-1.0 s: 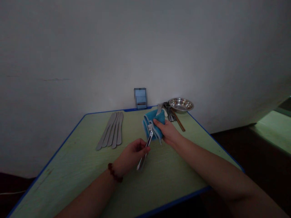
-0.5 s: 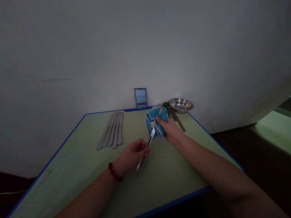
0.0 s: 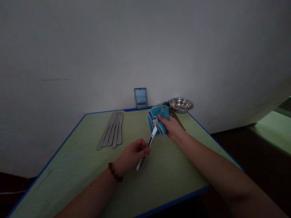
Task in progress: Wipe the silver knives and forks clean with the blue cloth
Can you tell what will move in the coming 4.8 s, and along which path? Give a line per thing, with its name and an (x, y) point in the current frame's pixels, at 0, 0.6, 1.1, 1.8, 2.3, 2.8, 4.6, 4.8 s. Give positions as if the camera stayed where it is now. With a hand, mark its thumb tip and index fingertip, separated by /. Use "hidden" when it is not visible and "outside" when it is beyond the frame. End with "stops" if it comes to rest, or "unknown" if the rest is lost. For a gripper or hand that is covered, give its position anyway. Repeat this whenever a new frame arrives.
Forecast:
silver table knife: (153, 134) (154, 136) (154, 136) (155, 137) (155, 136) (158, 135) (148, 124) (147, 122)
blue cloth: (159, 120) (161, 118) (162, 117) (165, 114) (166, 113) (168, 112) (167, 109) (161, 115)
left hand: (151, 149)/(147, 151) (151, 150)/(147, 152) (151, 151)/(148, 152) (152, 151)/(148, 152) (153, 153)/(150, 152) (154, 160)/(153, 151) (150, 149)/(148, 137) (150, 148)/(147, 136)
right hand: (158, 116)/(158, 117) (161, 113)/(160, 114) (162, 112)/(162, 113) (164, 111)/(165, 112) (166, 110)/(165, 111) (168, 109)/(167, 109) (167, 111)/(168, 107) (162, 114)/(162, 110)

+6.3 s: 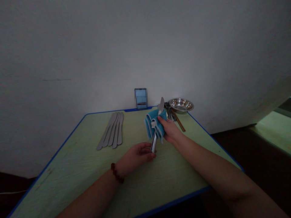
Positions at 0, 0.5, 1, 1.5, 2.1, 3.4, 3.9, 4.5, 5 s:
silver table knife: (158, 124) (158, 123) (157, 123) (155, 122) (153, 120) (150, 121) (143, 120) (130, 127) (129, 128)
blue cloth: (156, 124) (156, 123) (153, 125) (152, 126) (150, 128) (148, 130) (146, 134) (143, 136) (143, 138)
left hand: (156, 156)/(155, 149) (156, 155)/(155, 154) (155, 151)/(156, 151) (155, 149)/(155, 148) (154, 148)/(154, 146) (151, 145)/(150, 144) (137, 133)/(137, 131) (138, 133)/(138, 131) (140, 135)/(138, 135)
right hand: (157, 117)/(157, 119) (158, 116)/(157, 118) (156, 119)/(154, 121) (154, 120)/(152, 123) (152, 121)/(150, 125) (149, 126)/(148, 129) (145, 131)/(145, 133) (143, 140)/(140, 137) (141, 142)/(143, 140)

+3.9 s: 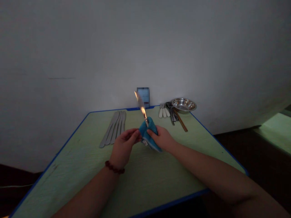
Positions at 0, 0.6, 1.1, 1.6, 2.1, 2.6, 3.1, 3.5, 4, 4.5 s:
silver table knife: (146, 119) (133, 126) (132, 127) (131, 126) (127, 125) (123, 125) (118, 124) (118, 125) (125, 130) (126, 130)
blue cloth: (149, 133) (145, 135) (145, 137) (145, 138) (145, 139) (146, 139) (148, 137) (150, 134) (141, 137) (140, 137)
left hand: (140, 132)/(140, 130) (140, 132)/(140, 129) (142, 134)/(140, 134) (140, 132)/(138, 133) (134, 129)/(133, 130) (130, 127)/(129, 128) (125, 125)/(123, 128) (125, 126)/(123, 129) (133, 131)/(129, 134) (134, 131)/(130, 134)
right hand: (148, 130)/(147, 132) (145, 139)/(143, 136) (144, 141)/(145, 139) (144, 140)/(145, 139) (144, 140)/(145, 139) (145, 138)/(145, 139) (147, 136)/(148, 137) (148, 134)/(148, 133) (144, 143)/(139, 131) (146, 140)/(141, 132)

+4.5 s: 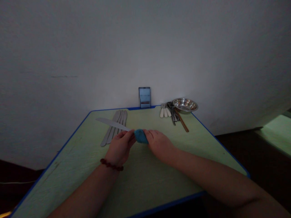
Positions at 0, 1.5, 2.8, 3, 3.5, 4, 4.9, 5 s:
silver table knife: (128, 130) (124, 125) (126, 121) (124, 121) (119, 121) (125, 123) (140, 130) (140, 130)
blue cloth: (141, 136) (146, 135) (147, 141) (147, 141) (150, 142) (153, 145) (158, 143) (158, 143)
left hand: (136, 130)/(132, 134) (129, 127)/(129, 126) (134, 128)/(131, 127) (132, 126)/(129, 127) (128, 126)/(124, 125) (132, 129)/(130, 127) (143, 134)/(142, 133) (142, 134)/(142, 132)
right hand: (148, 139)/(143, 131) (149, 139)/(146, 132) (145, 142)/(147, 140) (146, 141)/(146, 140) (147, 138)/(150, 136) (150, 136)/(153, 134) (154, 119)/(152, 112) (156, 114)/(152, 104)

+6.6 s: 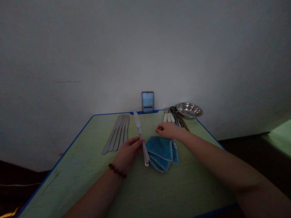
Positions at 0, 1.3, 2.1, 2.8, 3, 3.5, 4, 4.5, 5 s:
silver table knife: (141, 136) (142, 140) (143, 142) (145, 139) (147, 140) (149, 141) (151, 143) (153, 145) (156, 145)
blue cloth: (161, 153) (157, 140) (153, 134) (148, 138) (148, 136) (151, 135) (153, 132) (156, 129) (160, 125)
left hand: (145, 141)/(145, 138) (145, 144)/(145, 142) (146, 147)/(146, 143) (145, 148)/(147, 140) (147, 149)/(147, 142) (151, 155)/(151, 144) (153, 157)/(153, 147) (155, 160)/(155, 150) (157, 165)/(158, 152)
right hand: (156, 130)/(157, 131) (159, 133)/(156, 134) (157, 141)/(158, 128) (153, 151)/(143, 141) (153, 149)/(143, 140) (155, 146)/(144, 137) (156, 144)/(145, 135) (160, 139)/(149, 131) (164, 135)/(154, 126)

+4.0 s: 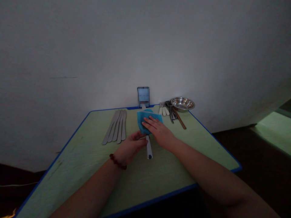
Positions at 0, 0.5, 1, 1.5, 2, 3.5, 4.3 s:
silver table knife: (147, 130) (149, 132) (152, 132) (151, 132) (151, 131) (136, 125) (132, 125)
blue cloth: (148, 121) (151, 119) (155, 115) (155, 115) (154, 114) (140, 132) (140, 136)
left hand: (149, 141)/(148, 132) (151, 143)/(151, 135) (152, 147)/(154, 137) (152, 147)/(153, 137) (151, 147)/(154, 136) (131, 126)/(138, 125) (133, 128)/(136, 125)
right hand: (152, 131)/(142, 123) (155, 128)/(145, 120) (159, 124)/(149, 116) (159, 124)/(149, 117) (161, 123)/(151, 114) (148, 140)/(136, 136) (151, 144)/(137, 141)

